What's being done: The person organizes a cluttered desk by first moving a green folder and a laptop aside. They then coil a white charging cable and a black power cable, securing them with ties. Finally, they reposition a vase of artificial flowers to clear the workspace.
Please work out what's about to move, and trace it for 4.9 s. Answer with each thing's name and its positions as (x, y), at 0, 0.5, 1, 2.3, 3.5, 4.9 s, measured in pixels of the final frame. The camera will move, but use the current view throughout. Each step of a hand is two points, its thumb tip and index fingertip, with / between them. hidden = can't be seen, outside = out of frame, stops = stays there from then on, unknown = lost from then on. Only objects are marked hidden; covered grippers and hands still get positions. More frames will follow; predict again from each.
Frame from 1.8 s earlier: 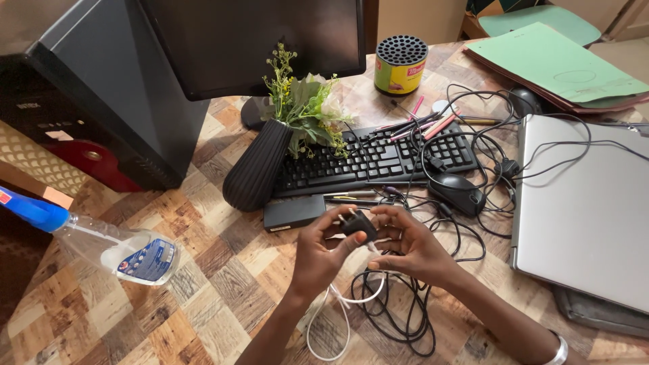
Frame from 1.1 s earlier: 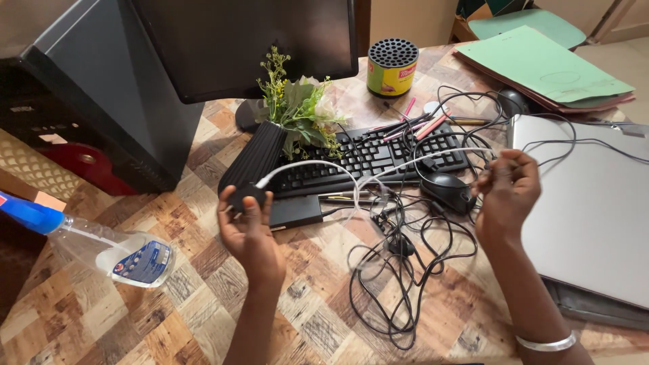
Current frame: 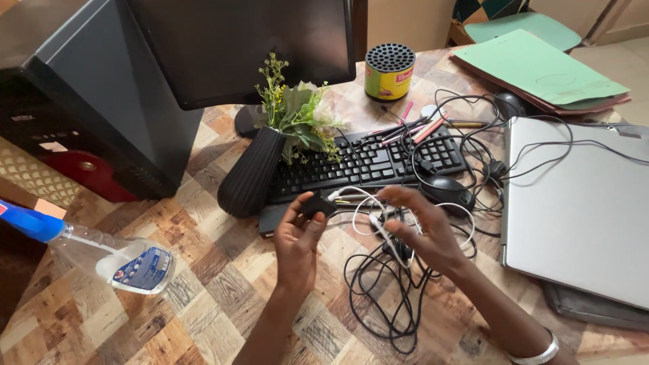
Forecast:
black charger plug with white cable: (319, 207) (375, 243) (332, 209) (359, 226) (326, 214) (355, 239)
left hand: (320, 216)/(312, 195) (367, 250)/(377, 231) (320, 218)/(333, 207) (364, 242)/(356, 211) (329, 223)/(319, 202) (353, 251)/(350, 224)
right hand: (391, 218)/(389, 191) (422, 187)/(407, 190) (410, 201)/(402, 193) (387, 244)/(369, 236) (458, 192)/(451, 180) (372, 234)/(371, 217)

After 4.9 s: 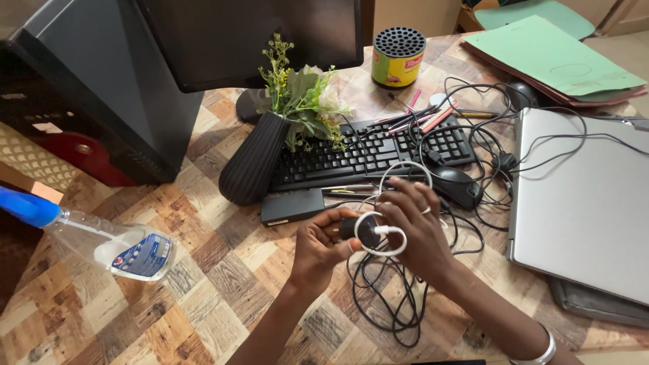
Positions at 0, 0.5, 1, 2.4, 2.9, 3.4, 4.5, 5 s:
black charger plug with white cable: (361, 230) (332, 207) (336, 207) (347, 215) (338, 208) (353, 220) (374, 248) (348, 212)
left hand: (359, 243)/(357, 215) (336, 217)/(322, 199) (341, 218)/(328, 195) (351, 226)/(340, 203) (341, 218)/(328, 198) (353, 232)/(347, 205) (372, 260)/(370, 233) (347, 221)/(338, 201)
right hand: (378, 226)/(378, 209) (351, 251)/(349, 242) (367, 247)/(368, 236) (365, 242)/(363, 237) (357, 256)/(354, 245) (386, 235)/(385, 226) (384, 222)/(376, 230) (361, 239)/(357, 243)

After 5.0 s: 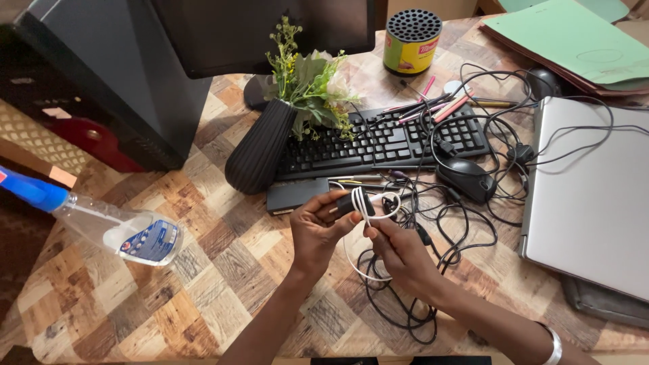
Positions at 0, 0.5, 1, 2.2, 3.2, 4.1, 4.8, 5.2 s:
black charger plug with white cable: (358, 205) (363, 203) (359, 198) (390, 234) (378, 211) (370, 210) (345, 192) (348, 198)
left hand: (357, 214)/(348, 193) (365, 216)/(353, 191) (361, 213)/(351, 188) (382, 251)/(381, 218) (376, 230)/(370, 203) (366, 228)/(359, 198) (353, 209)/(330, 185) (354, 217)/(332, 192)
right hand: (371, 232)/(367, 237) (375, 238)/(370, 229) (393, 229)/(384, 225) (401, 207)/(394, 209) (399, 226)/(399, 218) (387, 224)/(380, 219) (377, 237)/(370, 220) (378, 249)/(369, 226)

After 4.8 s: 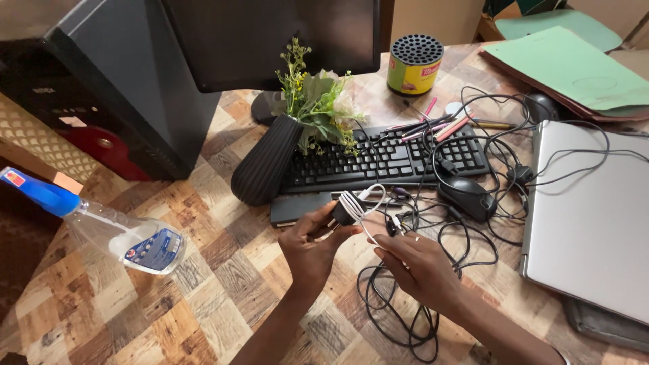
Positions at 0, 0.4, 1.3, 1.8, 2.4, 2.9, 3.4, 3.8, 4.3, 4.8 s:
black charger plug with white cable: (349, 209) (352, 215) (405, 276) (382, 242) (372, 227) (355, 213) (373, 225) (374, 226) stops
left hand: (356, 226)/(334, 202) (357, 234)/(336, 208) (392, 294)/(398, 259) (378, 258)/(374, 227) (368, 241)/(366, 216) (350, 225)/(351, 207) (374, 240)/(364, 215) (376, 241)/(364, 216) (379, 246)/(372, 214) (385, 246)/(374, 217)
right hand: (380, 255)/(373, 237) (381, 266)/(372, 243) (405, 253)/(406, 245) (400, 238)/(392, 241) (383, 249)/(388, 260) (388, 258)/(379, 240) (396, 248)/(401, 237) (395, 250)/(404, 238) (395, 250)/(403, 238) (399, 245)/(402, 233)

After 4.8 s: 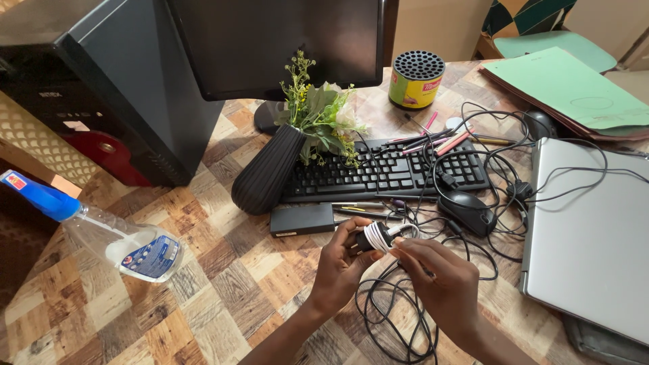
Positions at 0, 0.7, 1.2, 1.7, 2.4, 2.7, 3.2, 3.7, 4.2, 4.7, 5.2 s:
right hand: (398, 254)/(401, 243) (394, 252)/(391, 237) (388, 257)/(387, 240) (394, 248)/(396, 232) (396, 250)/(388, 241) (393, 250)/(385, 241) (382, 254)/(388, 241) (383, 256)/(398, 224) (384, 253)/(397, 224) (382, 253)/(391, 230) (386, 250)/(395, 236)

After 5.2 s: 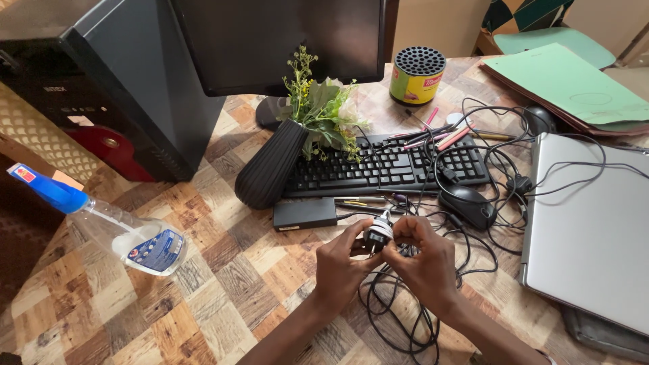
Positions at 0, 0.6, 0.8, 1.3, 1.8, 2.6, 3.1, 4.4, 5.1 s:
left hand: (387, 250)/(370, 219) (391, 254)/(372, 222) (391, 256)/(373, 222) (388, 251)/(371, 218) (388, 252)/(372, 217) (384, 245)/(369, 213) (380, 239)/(369, 214) (375, 245)/(371, 216) (375, 247)/(377, 218)
right hand: (386, 245)/(396, 231) (393, 244)/(407, 234) (395, 244)/(409, 232) (391, 243)/(400, 227) (389, 244)/(402, 224) (385, 241)/(387, 227) (384, 239)/(401, 215) (381, 250)/(395, 232) (385, 254)/(395, 235)

